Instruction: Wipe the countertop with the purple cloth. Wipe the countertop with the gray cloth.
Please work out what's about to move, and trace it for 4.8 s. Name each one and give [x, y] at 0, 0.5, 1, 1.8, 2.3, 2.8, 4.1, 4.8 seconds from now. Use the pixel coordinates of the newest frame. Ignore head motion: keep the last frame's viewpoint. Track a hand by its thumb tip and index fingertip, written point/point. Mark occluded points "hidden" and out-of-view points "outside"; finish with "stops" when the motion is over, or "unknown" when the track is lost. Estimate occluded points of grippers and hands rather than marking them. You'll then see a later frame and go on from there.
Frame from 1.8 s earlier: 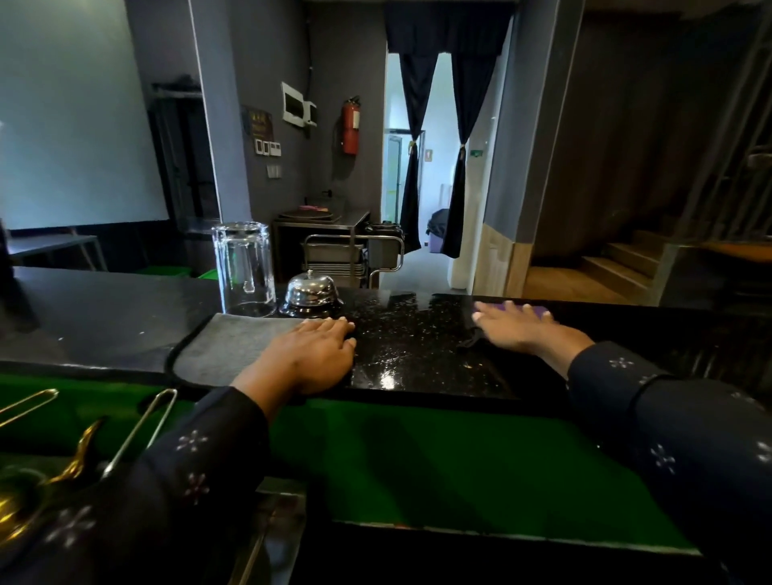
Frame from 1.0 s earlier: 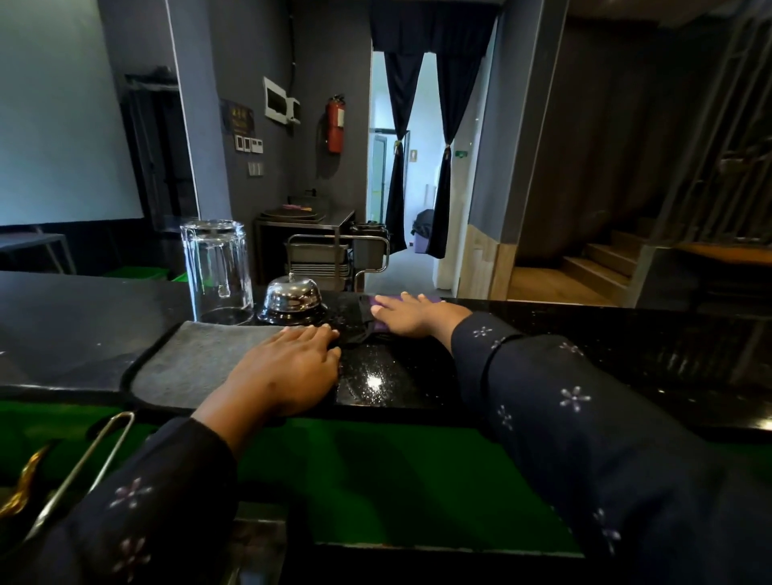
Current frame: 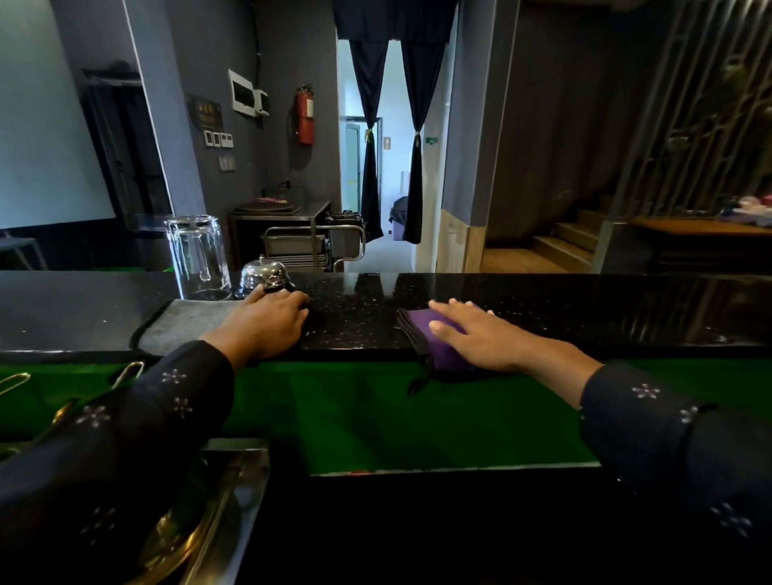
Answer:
purple cloth: [444, 340] [456, 338] [434, 366] [268, 558] outside [217, 583] outside outside
gray cloth with black trim: [189, 327] [189, 327] [189, 327] [189, 327] [189, 327] [189, 327] [241, 327] [350, 320]
left hand: [307, 308]/[307, 300] [433, 321]/[411, 322] [434, 332]/[429, 318] outside outside outside [223, 342]/[233, 315] [305, 288]/[299, 280]
right hand: [432, 322]/[430, 301] [475, 327]/[503, 313] [467, 351]/[477, 317] [298, 521]/[296, 515] [203, 553]/[195, 550] outside/[177, 582] [257, 330]/[248, 319] [381, 275]/[384, 262]

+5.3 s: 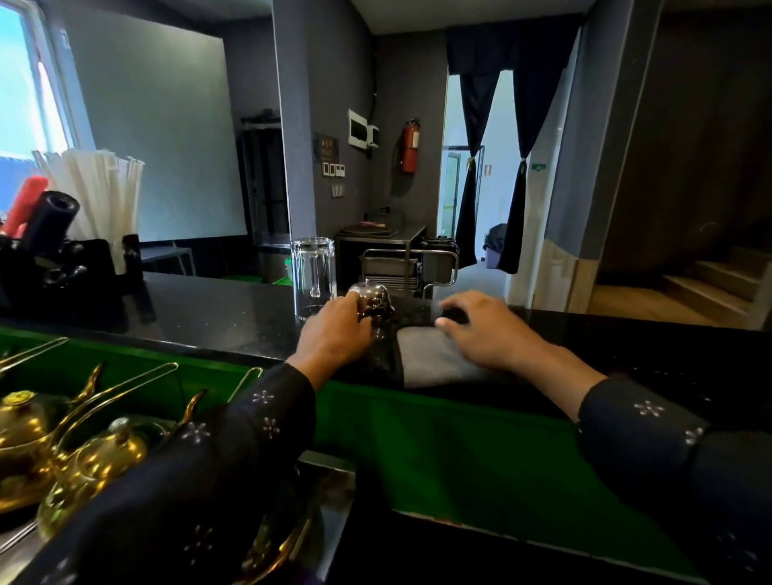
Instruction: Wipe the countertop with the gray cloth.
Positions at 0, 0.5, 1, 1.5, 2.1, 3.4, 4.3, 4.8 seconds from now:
gray cloth with black trim: [440, 353] [442, 329] [495, 320] [445, 311] [450, 329] [532, 356] [467, 358] [407, 348]
left hand: [371, 318]/[366, 315] [374, 327]/[368, 323] [377, 327]/[368, 324] [373, 324]/[368, 322] [367, 318]/[363, 326] [380, 307]/[369, 320] [349, 316]/[352, 313] [341, 301]/[352, 318]
right hand: [435, 316]/[437, 299] [399, 316]/[409, 305] [463, 309]/[473, 303] [402, 302]/[409, 296] [411, 317]/[421, 306] [480, 337]/[490, 328] [419, 342]/[427, 326] [357, 331]/[380, 317]

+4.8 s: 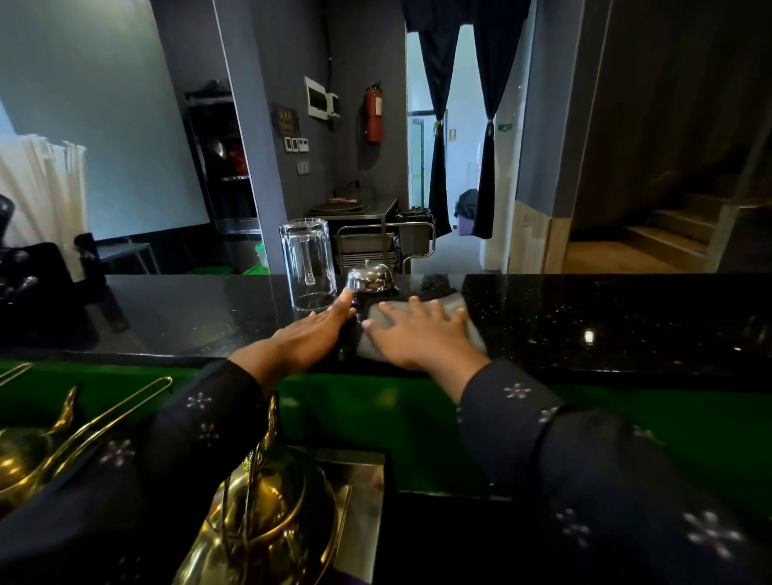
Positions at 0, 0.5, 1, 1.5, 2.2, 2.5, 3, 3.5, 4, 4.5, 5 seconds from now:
gray cloth with black trim: [417, 329] [548, 319] [594, 318] [482, 286] [521, 321] [691, 328] [530, 336] [551, 322] [615, 315] [636, 327] [678, 321]
left hand: [351, 288]/[358, 304] [362, 302]/[357, 298] [440, 308]/[412, 294] [453, 317]/[419, 296] [452, 317]/[415, 298] [449, 319]/[414, 298] [446, 319]/[415, 298] [444, 317]/[413, 297] [444, 316]/[413, 297] [521, 317]/[493, 305] [586, 317]/[546, 297]
right hand: [369, 319]/[388, 299] [492, 304]/[507, 289] [543, 305]/[548, 290] [450, 281]/[454, 270] [476, 317]/[473, 298] [636, 312]/[627, 300] [479, 330]/[477, 308] [498, 310]/[503, 292] [565, 302]/[567, 286] [583, 317]/[576, 299] [641, 311]/[627, 293]

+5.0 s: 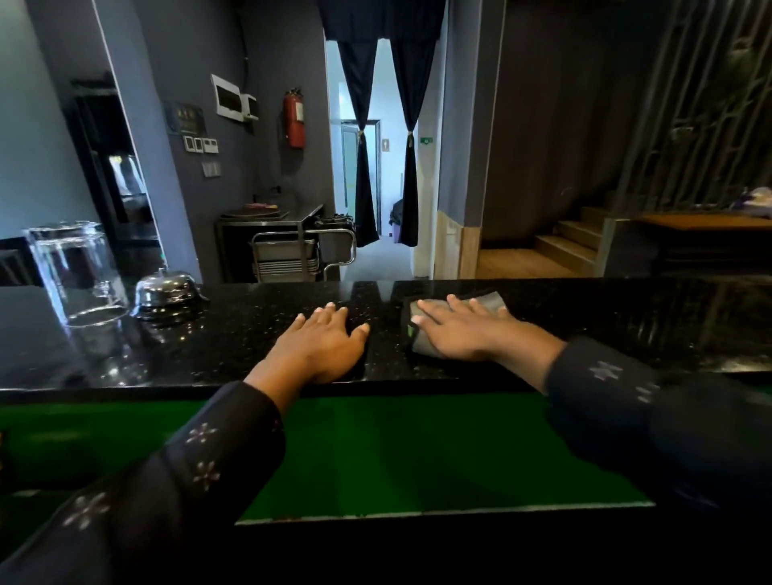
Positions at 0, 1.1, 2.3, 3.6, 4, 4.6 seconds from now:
gray cloth with black trim: [456, 324] [469, 339] [536, 330] [600, 367] [469, 332] [430, 328]
left hand: [367, 324]/[346, 304] [365, 322]/[344, 305] [368, 326]/[343, 305] [369, 330]/[347, 309] [370, 319]/[349, 302] [495, 317]/[474, 296]
right hand: [417, 316]/[422, 298] [424, 332]/[423, 311] [487, 318]/[496, 302] [548, 354]/[524, 322] [421, 319]/[427, 301] [506, 316]/[494, 310]

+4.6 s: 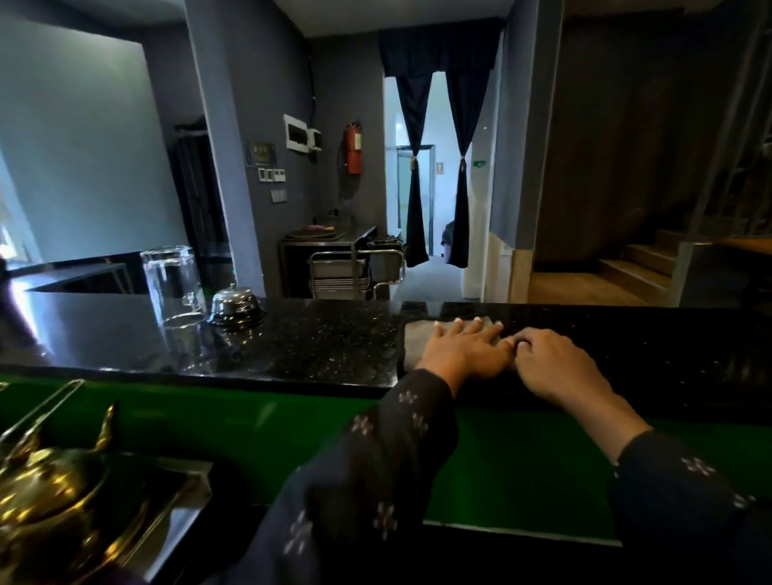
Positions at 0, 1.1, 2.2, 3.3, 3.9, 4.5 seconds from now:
gray cloth with black trim: [449, 347] [310, 333] [279, 330] [291, 360] [331, 355] [360, 343]
left hand: [508, 340]/[493, 320] [343, 329]/[347, 315] [317, 324]/[324, 311] [339, 353]/[350, 334] [375, 350]/[384, 333] [386, 328]/[380, 322]
right hand: [519, 340]/[511, 334] [372, 348]/[379, 330] [376, 344]/[376, 328] [378, 342]/[378, 328] [378, 318]/[383, 310] [388, 300]/[395, 309]

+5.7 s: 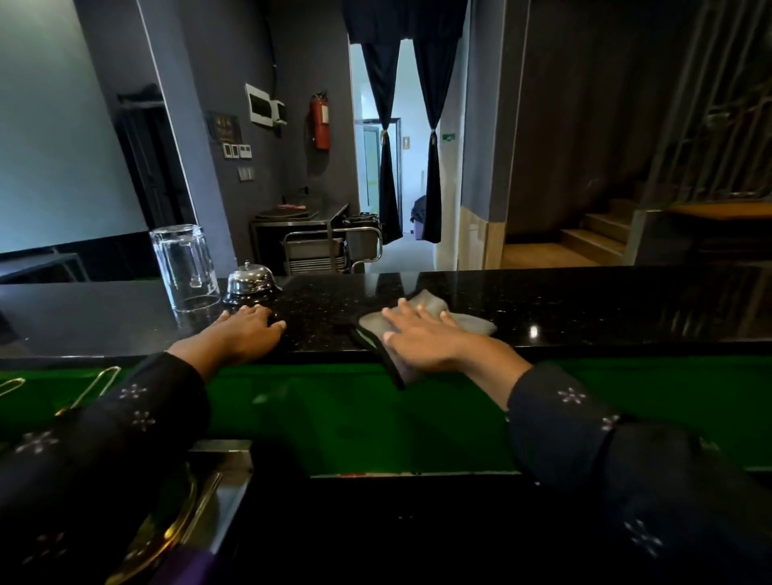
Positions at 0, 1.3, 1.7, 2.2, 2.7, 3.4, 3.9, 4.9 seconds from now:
gray cloth with black trim: [417, 334] [554, 290] [609, 272] [594, 320] [613, 327] [686, 339] [685, 313] [689, 275]
left hand: [284, 319]/[273, 310] [533, 311]/[493, 291] [533, 311]/[495, 292] [519, 308]/[494, 299] [527, 309]/[493, 294] [526, 309]/[495, 294] [612, 303]/[583, 283] [603, 300]/[574, 285]
right hand: [387, 329]/[386, 306] [531, 287]/[522, 275] [583, 262]/[575, 266] [560, 316]/[538, 301] [573, 319]/[561, 302] [643, 332]/[618, 309] [652, 305]/[628, 292] [656, 269]/[647, 269]

